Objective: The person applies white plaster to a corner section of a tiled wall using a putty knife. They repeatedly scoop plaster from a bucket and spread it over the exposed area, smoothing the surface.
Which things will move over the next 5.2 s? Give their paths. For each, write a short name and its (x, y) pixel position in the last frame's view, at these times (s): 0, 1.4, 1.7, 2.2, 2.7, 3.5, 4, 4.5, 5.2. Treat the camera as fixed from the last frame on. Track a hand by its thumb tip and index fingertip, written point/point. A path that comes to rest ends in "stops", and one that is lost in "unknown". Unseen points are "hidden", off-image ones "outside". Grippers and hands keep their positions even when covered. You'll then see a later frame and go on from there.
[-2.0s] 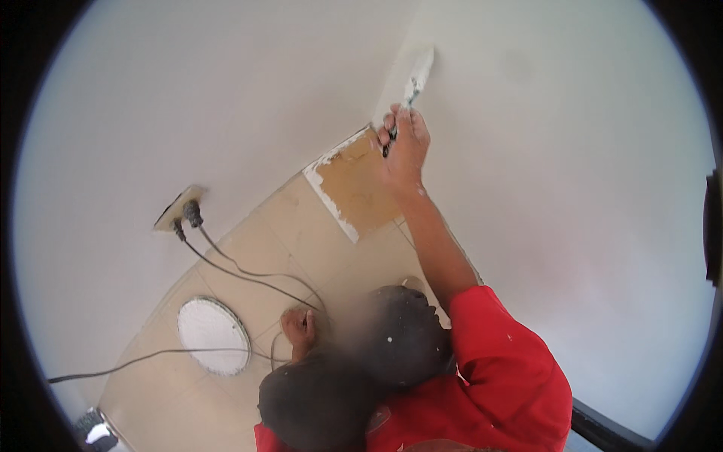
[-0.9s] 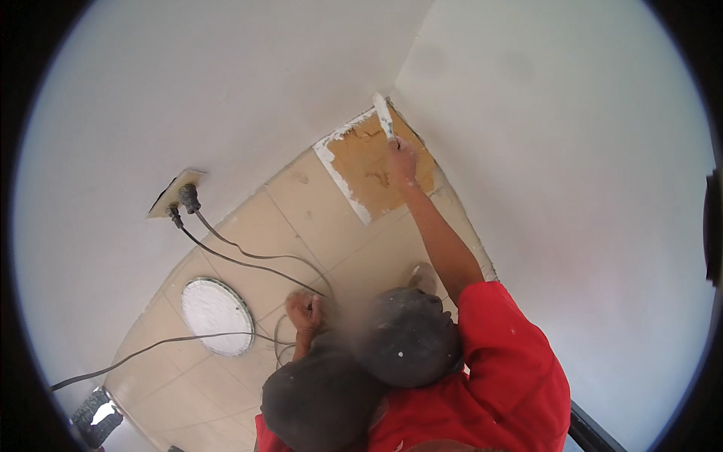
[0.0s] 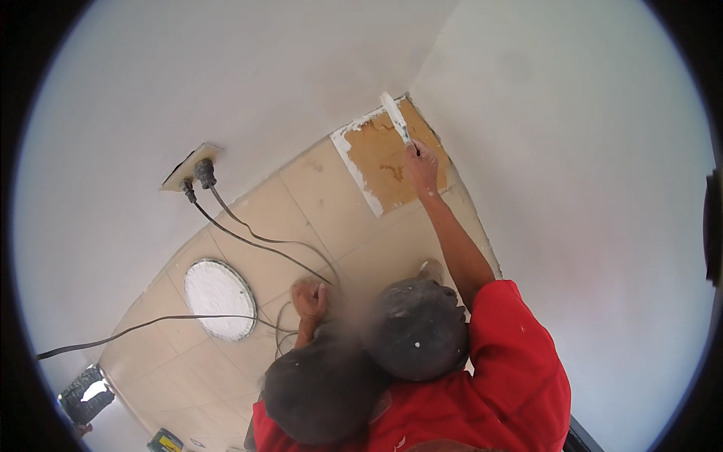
white-coated paintbrush with a dark handle: (401, 125) (348, 152) (374, 140) (367, 150) (367, 143) (390, 124) (383, 126) (411, 112) (374, 172)
right hand: (408, 142)/(408, 148) (365, 157)/(366, 159) (387, 155)/(389, 150) (374, 165)/(378, 163) (372, 158)/(375, 156) (395, 140)/(399, 137) (396, 140)/(402, 134) (411, 125)/(417, 124) (384, 191)/(393, 190)

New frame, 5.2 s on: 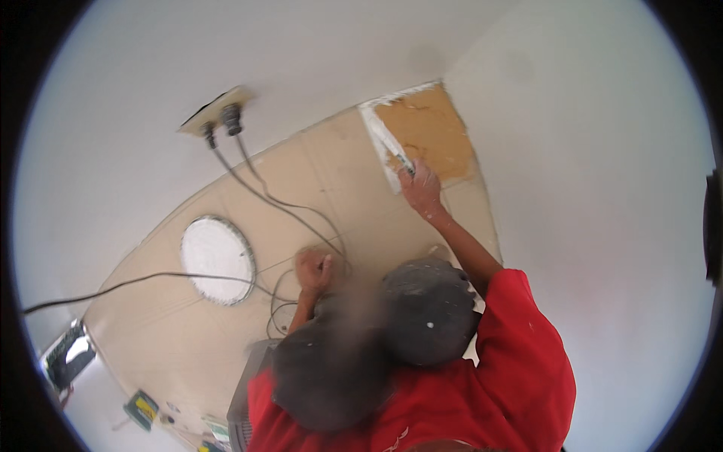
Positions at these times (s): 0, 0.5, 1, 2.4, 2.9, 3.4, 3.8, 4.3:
white-coated paintbrush with a dark handle: (395, 149) (436, 165) (431, 175) (464, 208) (449, 233) (422, 228) (416, 231) (414, 234)
brown cardboard sheet with white edges: (420, 136) (420, 136) (422, 137) (437, 170) (420, 165) (421, 174) (420, 150) (412, 145)
left hand: (330, 257)/(324, 264) (322, 265)/(314, 276) (330, 277)/(319, 283) (411, 226)/(413, 227) (400, 209)/(400, 215) (377, 199)/(374, 206) (371, 165)/(370, 173) (367, 160)/(369, 165)
right hand: (403, 169)/(411, 170) (444, 177)/(451, 162) (447, 184)/(448, 170) (436, 226)/(439, 235) (418, 253)/(424, 263) (401, 249)/(405, 258) (397, 252)/(402, 261) (396, 256)/(401, 263)

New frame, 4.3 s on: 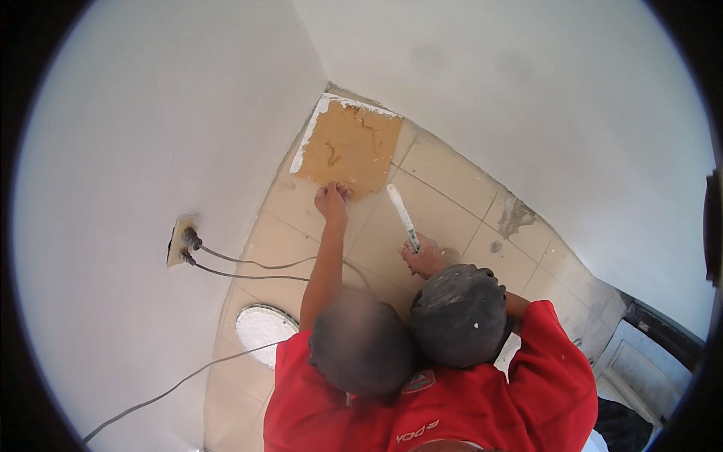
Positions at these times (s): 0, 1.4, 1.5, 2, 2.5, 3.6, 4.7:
white-coated paintbrush with a dark handle: (404, 218) (416, 209) (427, 198) (279, 160) (237, 388) (246, 339) (235, 311)
left hand: (331, 182)/(335, 185) (330, 184)/(318, 189) (340, 192)/(336, 195) (331, 280)/(344, 279) (317, 310)/(322, 311) (308, 336)/(300, 347) (300, 331)/(291, 331)
right hand: (401, 247)/(410, 251) (410, 239)/(419, 240) (420, 223)/(428, 225) (309, 183)/(285, 167) (224, 363)/(217, 367) (239, 328)/(241, 325) (246, 295)/(263, 296)

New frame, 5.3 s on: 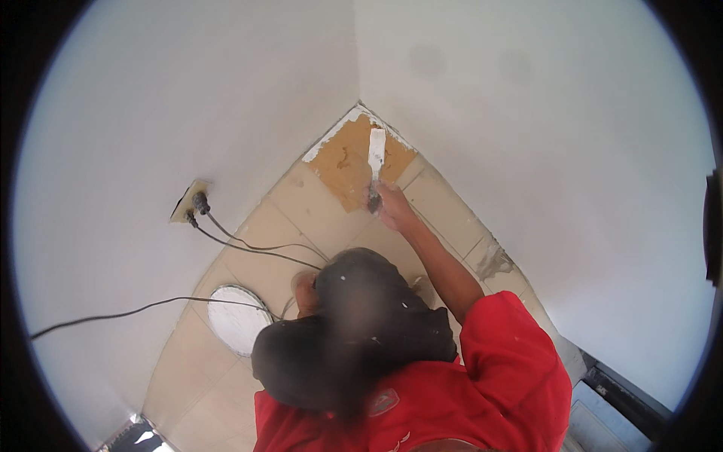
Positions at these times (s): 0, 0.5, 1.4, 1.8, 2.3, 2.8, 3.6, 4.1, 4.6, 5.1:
white-coated paintbrush with a dark handle: (376, 164) (355, 130) (362, 126) (362, 127) (353, 130) (358, 127) (375, 146) (373, 153) (368, 143) (366, 139)
left hand: (321, 279)/(316, 283) (329, 284)/(324, 286) (332, 289)/(327, 285) (331, 285)/(326, 284) (331, 286)/(324, 284) (329, 285)/(324, 282) (345, 299)/(338, 300) (347, 286)/(351, 284) (344, 193)/(334, 197) (340, 192)/(335, 198)
right hand: (375, 182)/(368, 187) (349, 139)/(346, 141) (356, 130)/(352, 132) (356, 130)/(353, 133) (348, 137)/(346, 140) (353, 134)/(350, 136) (371, 158)/(367, 160) (369, 165)/(365, 167) (363, 151)/(361, 153) (359, 146)/(357, 148)

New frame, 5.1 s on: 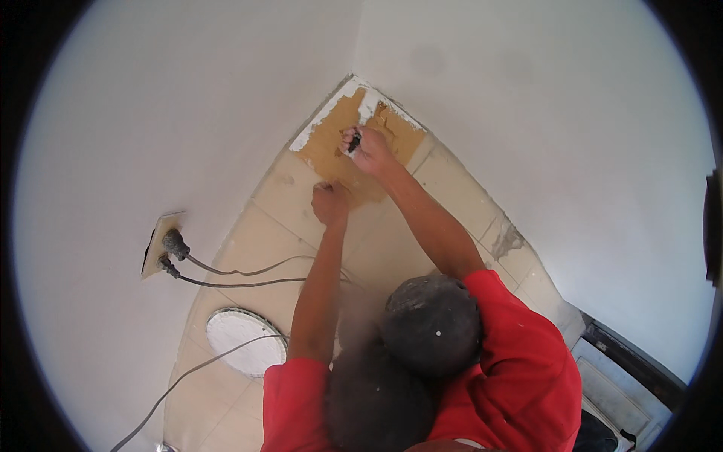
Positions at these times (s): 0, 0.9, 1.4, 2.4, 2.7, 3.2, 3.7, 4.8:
right hand: (356, 125)/(355, 127) (365, 140)/(362, 143) (362, 122)/(360, 124) (346, 123)/(345, 124) (346, 121)/(345, 123) (347, 121)/(346, 124) (347, 116)/(345, 117) (348, 112)/(347, 114)

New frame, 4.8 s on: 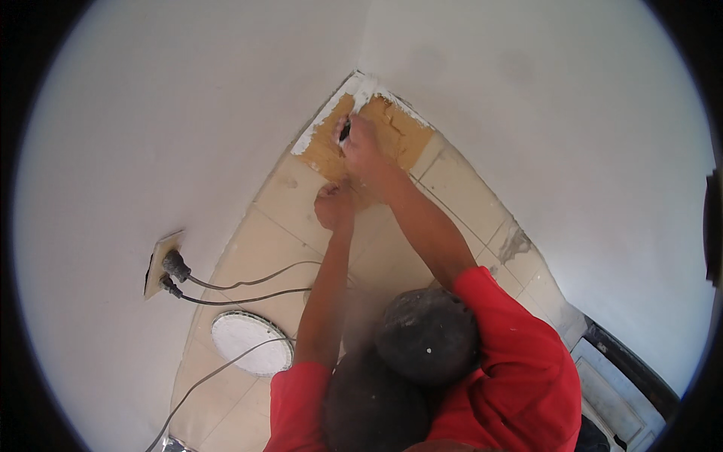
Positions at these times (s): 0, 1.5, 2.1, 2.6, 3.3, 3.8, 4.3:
white-coated paintbrush with a dark handle: (358, 105) (265, 364) (212, 366) (216, 354) (235, 387) (223, 416) (275, 328)
left hand: (347, 177)/(336, 188) (343, 337)/(350, 330) (326, 305)/(327, 301) (328, 301)/(331, 297) (326, 300)/(331, 295) (328, 300)/(332, 297) (321, 290)/(320, 293)
right hand: (349, 112)/(348, 114) (306, 352)/(268, 356) (225, 367)/(225, 364) (225, 356)/(225, 353) (223, 375)/(224, 370) (218, 401)/(229, 395) (299, 306)/(317, 304)

